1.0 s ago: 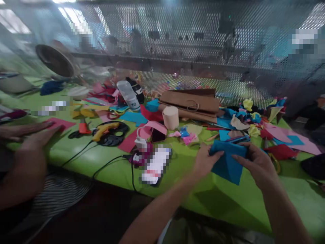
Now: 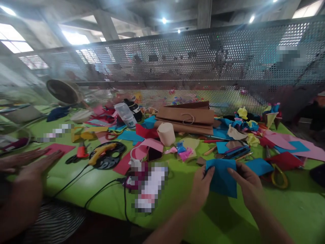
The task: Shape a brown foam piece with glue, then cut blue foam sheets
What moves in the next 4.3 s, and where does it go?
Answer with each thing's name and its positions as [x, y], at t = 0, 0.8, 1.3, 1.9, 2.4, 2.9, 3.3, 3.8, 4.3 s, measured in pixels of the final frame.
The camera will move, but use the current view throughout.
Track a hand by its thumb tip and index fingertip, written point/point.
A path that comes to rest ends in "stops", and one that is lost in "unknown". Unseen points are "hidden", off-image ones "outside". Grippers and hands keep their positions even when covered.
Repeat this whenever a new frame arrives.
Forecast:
blue foam sheet: [222, 177] [221, 178] [217, 187] [219, 161] [222, 158] [248, 148] [221, 158] [218, 158] [218, 158]
left hand: [215, 166]/[218, 171] [215, 166]/[217, 170] [217, 175]/[215, 177] [223, 171]/[219, 160] [221, 170]/[220, 179] [228, 183]/[226, 180] [222, 169]/[223, 166] [219, 167]/[220, 173] [219, 167]/[220, 170]
right hand: [229, 168]/[230, 169] [229, 169]/[232, 172] [224, 176]/[225, 176] [231, 166]/[234, 166] [235, 163]/[240, 169] [258, 160]/[264, 162] [234, 165]/[238, 171] [231, 165]/[235, 172] [231, 166]/[236, 171]

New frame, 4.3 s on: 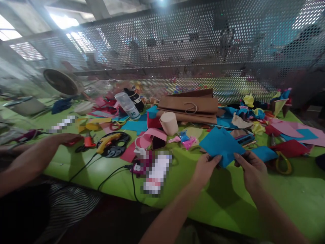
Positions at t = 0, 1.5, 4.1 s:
blue foam sheet: [221, 146] [200, 138] [231, 164]
left hand: [223, 155]/[224, 158] [204, 145]/[202, 150] [224, 172]/[224, 172]
right hand: [235, 153]/[239, 158] [281, 182]/[279, 173] unknown

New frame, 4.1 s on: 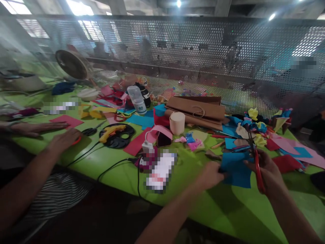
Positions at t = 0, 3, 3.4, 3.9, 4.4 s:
blue foam sheet: [237, 169] [224, 151] stops
left hand: [230, 177]/[229, 177] [225, 159]/[222, 159] stops

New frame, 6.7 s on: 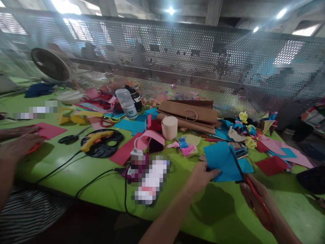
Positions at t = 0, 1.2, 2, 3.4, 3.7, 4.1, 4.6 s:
blue foam sheet: [222, 161] [229, 171] [232, 173] [264, 205] [257, 200] [255, 198] [253, 195]
scissors with red and yellow handles: [246, 178] [260, 175] [257, 169] [306, 205] [298, 193] [292, 192] [287, 185]
left hand: [226, 171]/[223, 170] [226, 181]/[222, 183] [223, 174]/[221, 179] [252, 194]/[243, 195] [245, 187]/[238, 192] [239, 185]/[235, 192] [237, 184]/[233, 191]
right hand: [238, 182]/[239, 185] [245, 177]/[251, 166] [241, 173]/[249, 163] [275, 206]/[278, 193] [272, 201]/[278, 184] [267, 196]/[274, 181] [262, 190]/[270, 177]

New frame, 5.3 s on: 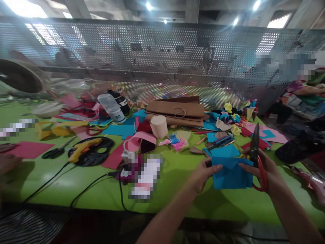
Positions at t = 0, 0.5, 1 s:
blue foam sheet: [231, 171] [229, 167] [210, 150]
scissors with red and yellow handles: [256, 159] [254, 157] [246, 170]
left hand: [224, 167]/[225, 162] [227, 168]/[223, 168] [208, 151]/[205, 148]
right hand: [239, 164]/[244, 153] [239, 163]/[244, 152] [247, 178]/[237, 168]

